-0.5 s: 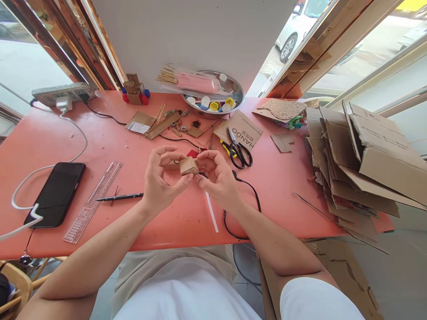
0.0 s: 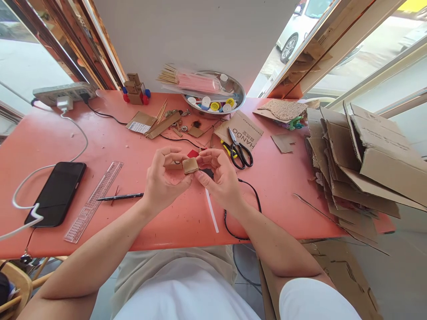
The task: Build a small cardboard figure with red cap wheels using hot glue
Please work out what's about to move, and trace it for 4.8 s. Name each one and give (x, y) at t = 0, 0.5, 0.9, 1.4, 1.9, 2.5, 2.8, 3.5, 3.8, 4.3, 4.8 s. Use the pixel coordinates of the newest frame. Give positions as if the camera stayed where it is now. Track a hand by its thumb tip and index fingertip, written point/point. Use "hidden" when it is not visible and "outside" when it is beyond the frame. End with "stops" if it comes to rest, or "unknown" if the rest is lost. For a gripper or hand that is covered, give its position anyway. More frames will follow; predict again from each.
left hand: (192, 171)/(180, 153) (194, 171)/(179, 153) (195, 170)/(181, 155) (193, 170)/(180, 155) (192, 170)/(180, 153) (186, 171)/(184, 159) (185, 171)/(182, 163) (188, 170)/(186, 168) (190, 172)/(180, 158) (185, 161)/(178, 149) (181, 156)/(178, 158)
right hand: (188, 170)/(198, 157) (193, 171)/(204, 158) (194, 171)/(196, 158) (191, 171)/(193, 156) (195, 169)/(191, 159) (188, 176)/(185, 161) (205, 163)/(201, 154) (193, 180)/(193, 156) (188, 180)/(189, 156) (195, 174)/(190, 159) (207, 161)/(203, 166)

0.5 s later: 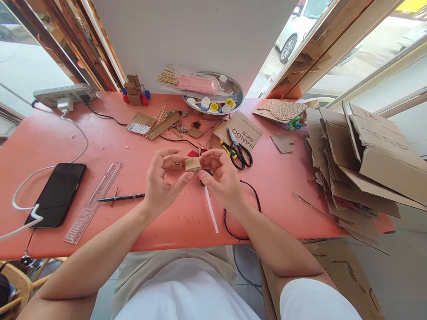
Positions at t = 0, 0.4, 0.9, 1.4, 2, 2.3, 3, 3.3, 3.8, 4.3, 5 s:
small folded cardboard box: (193, 164) (193, 165) (192, 165) (192, 165) (192, 167) (193, 169) (194, 168) (192, 167) (187, 161) (184, 160) (179, 161)
left hand: (193, 171)/(178, 154) (195, 170)/(180, 155) (192, 170)/(179, 155) (192, 171)/(179, 154) (185, 171)/(184, 160) (185, 171)/(181, 163) (188, 171)/(185, 169) (189, 173)/(180, 158) (184, 162)/(177, 150) (180, 156)/(177, 159) (173, 158)/(181, 156)
right hand: (192, 171)/(203, 158) (194, 172)/(195, 158) (190, 171)/(192, 156) (194, 170)/(190, 160) (187, 177)/(184, 161) (204, 164)/(200, 154) (192, 180)/(192, 157) (187, 181)/(188, 156) (194, 175)/(189, 160) (207, 162)/(202, 167) (194, 178)/(187, 162)

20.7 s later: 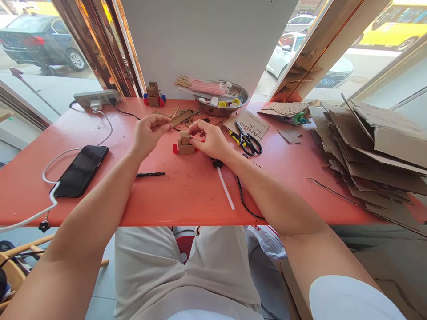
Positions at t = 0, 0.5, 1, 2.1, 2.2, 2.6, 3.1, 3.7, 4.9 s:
left hand: (172, 126)/(168, 122) (175, 126)/(170, 122) (184, 144)/(184, 133) (184, 144)/(182, 123) (185, 144)/(182, 123) (184, 146)/(182, 125) (180, 140)/(176, 127) (181, 140)/(175, 128) (181, 150)/(181, 123)

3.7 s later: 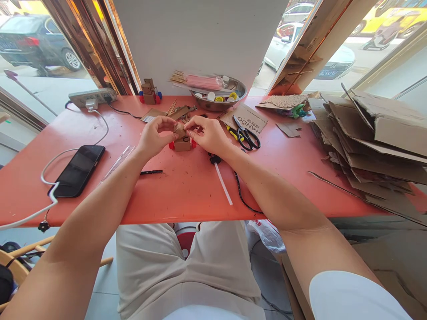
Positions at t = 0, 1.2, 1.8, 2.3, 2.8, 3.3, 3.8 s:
small folded cardboard box: (180, 131) (179, 134) (180, 134) (180, 133) (180, 134) (180, 133) (171, 123)
black hot glue gun: (215, 157) (215, 157) (215, 157) (215, 157) (215, 152) (224, 122) (209, 116)
left hand: (178, 137)/(172, 125) (179, 148)/(178, 120) (180, 150)/(181, 125) (180, 140)/(178, 122) (181, 141)/(179, 130) (181, 141)/(179, 131) (174, 131)/(169, 119)
right hand: (185, 134)/(180, 135) (182, 137)/(180, 134) (183, 137)/(181, 134) (190, 123)/(187, 119) (221, 166)/(225, 154) (227, 136)/(226, 130) (196, 119)/(211, 135)

